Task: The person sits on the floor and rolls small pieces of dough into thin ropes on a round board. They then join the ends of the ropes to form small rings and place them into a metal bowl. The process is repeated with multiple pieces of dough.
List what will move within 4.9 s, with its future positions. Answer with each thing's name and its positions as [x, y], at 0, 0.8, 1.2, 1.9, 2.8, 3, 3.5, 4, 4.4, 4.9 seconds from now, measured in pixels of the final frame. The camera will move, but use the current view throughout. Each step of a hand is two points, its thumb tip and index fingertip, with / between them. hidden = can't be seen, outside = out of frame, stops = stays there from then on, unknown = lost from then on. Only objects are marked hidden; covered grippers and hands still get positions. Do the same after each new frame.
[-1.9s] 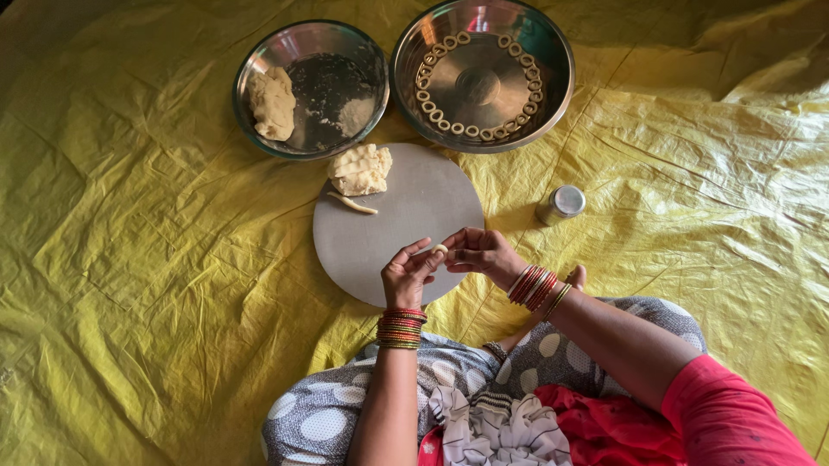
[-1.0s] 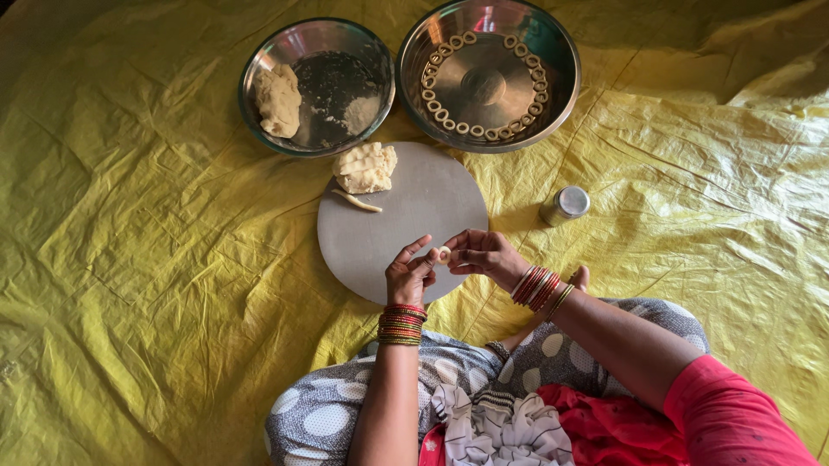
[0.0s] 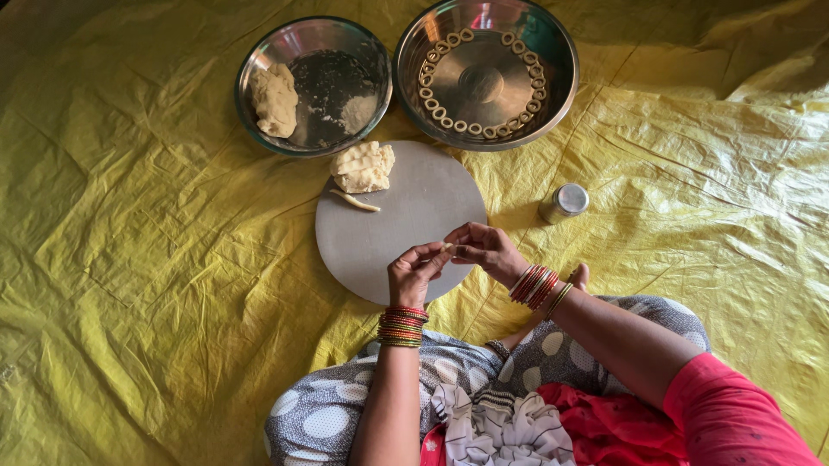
left hand: [445, 253]/[441, 247] [444, 259]/[436, 240] [443, 257]/[436, 240] [448, 262]/[441, 243] [448, 260]/[442, 240] [446, 255]/[438, 239] [453, 257]/[433, 233] stops

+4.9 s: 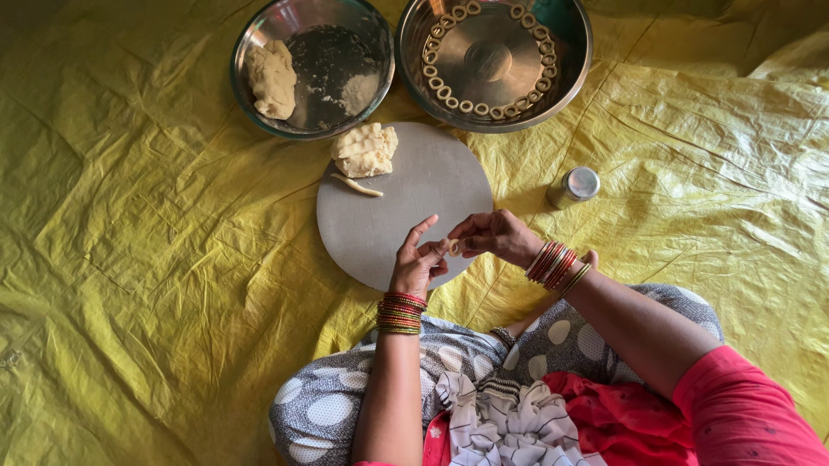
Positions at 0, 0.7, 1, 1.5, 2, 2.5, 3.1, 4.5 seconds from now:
small dough ring: [452, 246] [455, 248] [452, 247] [455, 245] [454, 246] [454, 245] [465, 226] hidden
tiny dough scrap: hidden hidden hidden hidden hidden hidden [466, 242] [451, 232]
left hand: [448, 242]/[435, 219] [447, 243]/[428, 219] [444, 240]/[430, 221] [452, 245]/[436, 222] [452, 245]/[437, 223] [452, 243]/[436, 224] [404, 222]/[416, 217] [421, 228]/[417, 227]
right hand: [465, 245]/[452, 237] [465, 245]/[453, 238] [465, 246]/[453, 238] [466, 244]/[454, 236] [466, 246]/[454, 237] [465, 246]/[454, 238] [478, 226]/[471, 215] outside

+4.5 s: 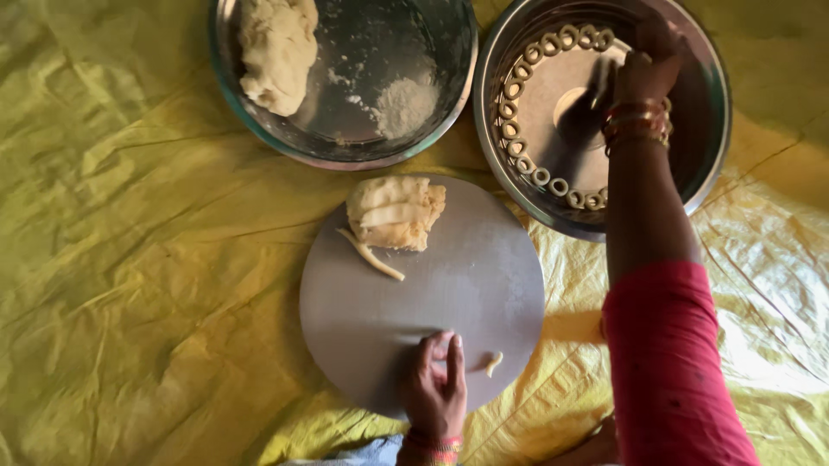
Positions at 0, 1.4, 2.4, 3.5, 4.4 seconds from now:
thin dough rope: [370, 258] [423, 301] [471, 332] hidden hidden
left hand: [457, 343]/[449, 335] [408, 342]/[387, 318] [469, 366]/[471, 355] [422, 356]/[396, 292] [409, 326]/[401, 282]
right hand: [637, 45]/[651, 12] [438, 335]/[440, 333] [486, 351]/[484, 333] [428, 359]/[482, 317] [492, 268]/[556, 243]

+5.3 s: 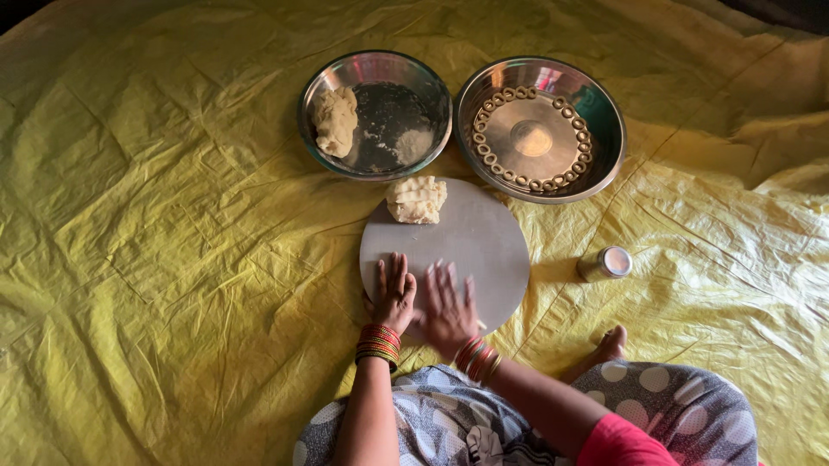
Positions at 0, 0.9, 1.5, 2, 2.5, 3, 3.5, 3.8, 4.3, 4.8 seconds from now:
thin dough rope: hidden hidden hidden hidden [434, 286] [449, 308] [453, 306] [404, 300] stops
thin tapered dough rope: hidden hidden hidden hidden hidden hidden hidden [479, 292] [472, 312] hidden
left hand: [415, 279]/[403, 255] [417, 281]/[404, 258] [419, 283]/[405, 256] [416, 280]/[401, 257] [416, 275]/[403, 254] [434, 306]/[435, 290] [449, 304]/[449, 304] [397, 276]/[395, 268] [391, 267]/[386, 260] [381, 270]/[385, 263]
right hand: [418, 307]/[435, 264] [457, 240]/[501, 210] [464, 238]/[505, 207] [457, 258]/[501, 226] [435, 291]/[455, 257] [457, 324]/[465, 314] [463, 313]/[463, 311] [474, 301]/[477, 292] [471, 280]/[481, 263] [437, 282]/[462, 237]

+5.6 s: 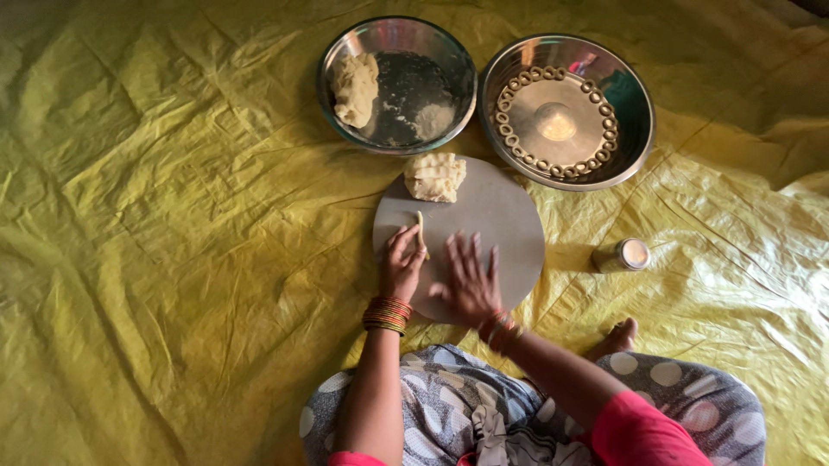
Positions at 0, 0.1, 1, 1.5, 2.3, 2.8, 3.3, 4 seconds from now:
thin tapered dough rope: hidden hidden [497, 256] [481, 290] hidden hidden hidden hidden
left hand: [422, 245]/[418, 226] [421, 245]/[414, 224] [430, 267]/[426, 251] [408, 258]/[407, 241] [409, 252]/[406, 238] [408, 252]/[396, 227] [410, 255]/[385, 222] [408, 253]/[384, 220]
right hand: [429, 286]/[453, 236] [446, 252]/[478, 208] [495, 260]/[499, 247] [482, 222]/[501, 199] [412, 288]/[430, 243] [415, 286]/[437, 240] [459, 244]/[487, 200] [440, 273]/[466, 231]

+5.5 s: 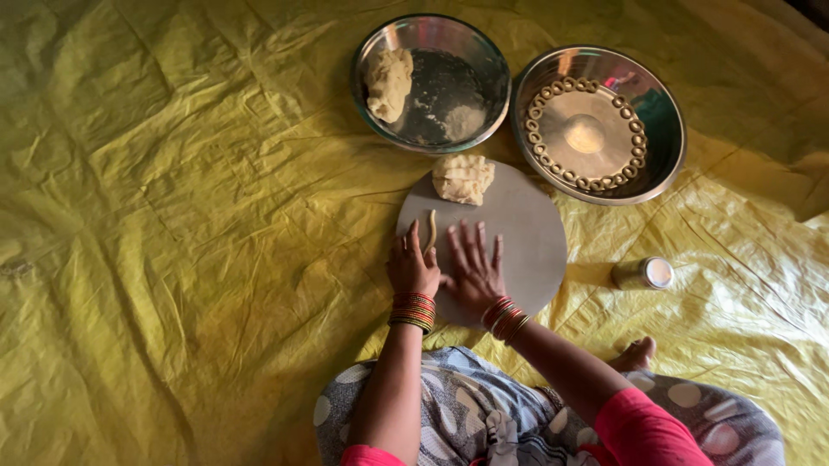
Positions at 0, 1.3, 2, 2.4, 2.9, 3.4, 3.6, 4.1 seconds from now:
thin tapered dough rope: hidden [496, 270] [501, 272] [496, 270] [506, 277] [509, 258] [505, 256] [493, 270]
left hand: [433, 250]/[413, 218] [430, 251]/[414, 220] [436, 253]/[424, 228] [487, 275]/[478, 251] [514, 297]/[520, 281] [490, 274]/[497, 267] [492, 269]/[496, 255] [492, 268]/[493, 258]
right hand: [435, 275]/[453, 225] [493, 242]/[528, 202] [528, 268]/[538, 249] [509, 280]/[512, 276] [524, 275]/[520, 272] [541, 254]/[534, 255] [530, 261]/[525, 260] [508, 283]/[505, 273]

